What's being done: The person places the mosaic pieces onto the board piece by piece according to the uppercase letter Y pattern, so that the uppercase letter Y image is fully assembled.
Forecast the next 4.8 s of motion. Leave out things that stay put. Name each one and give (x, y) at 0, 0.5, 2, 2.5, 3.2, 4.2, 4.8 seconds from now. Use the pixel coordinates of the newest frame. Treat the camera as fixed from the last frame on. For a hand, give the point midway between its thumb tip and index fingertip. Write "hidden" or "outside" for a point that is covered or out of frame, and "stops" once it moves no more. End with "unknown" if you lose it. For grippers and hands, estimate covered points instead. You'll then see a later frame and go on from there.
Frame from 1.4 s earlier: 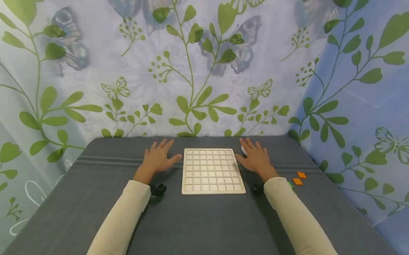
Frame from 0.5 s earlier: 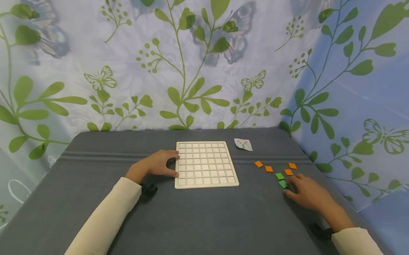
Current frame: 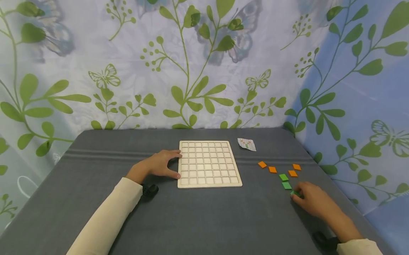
green square tile: (294, 193) (249, 171) (207, 173) stops
green square tile: (287, 186) (287, 186) (287, 186) (287, 186) (287, 184) (220, 164) (208, 167)
right hand: (297, 196) (252, 175) (210, 176) (241, 173) (286, 188) (223, 166) (210, 169)

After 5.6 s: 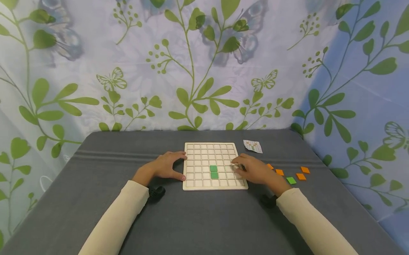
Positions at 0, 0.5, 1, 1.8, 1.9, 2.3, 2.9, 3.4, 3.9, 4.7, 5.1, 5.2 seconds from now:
lime green square tile: (291, 181) (292, 180) (293, 180) (226, 157) (219, 158) (212, 163) stops
right hand: (237, 168) (287, 178) (292, 182) (226, 160) (219, 162) (214, 164) (214, 164) (214, 165) (214, 165) (262, 167) (272, 171) (272, 170)

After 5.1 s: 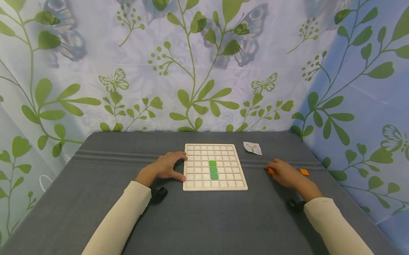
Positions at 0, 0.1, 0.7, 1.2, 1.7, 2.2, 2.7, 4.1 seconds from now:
orange square tile: (270, 171) (271, 170) (271, 170) (262, 164) (228, 150) (197, 149) stops
right hand: (272, 172) (272, 172) (273, 172) (264, 166) (229, 152) (199, 153) (198, 155) (264, 169)

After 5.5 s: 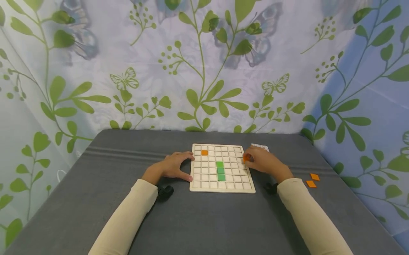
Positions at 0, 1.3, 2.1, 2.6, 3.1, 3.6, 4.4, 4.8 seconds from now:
orange square tile: (245, 158) (211, 158) stops
orange square tile: (311, 183) (311, 183) (311, 183) (312, 185) (312, 186) (305, 180) (233, 158) (226, 159)
right hand: (247, 163) (213, 160) (237, 158) (295, 179) (314, 188) (305, 184) (234, 162) (228, 161)

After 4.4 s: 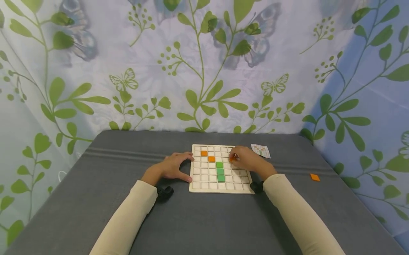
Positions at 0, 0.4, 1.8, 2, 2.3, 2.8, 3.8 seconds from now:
orange square tile: (315, 177) (315, 177) hidden hidden (316, 179) (317, 179) (236, 153)
right hand: (234, 162) (228, 161) (280, 165) (307, 173) (318, 180) (319, 180) (239, 156)

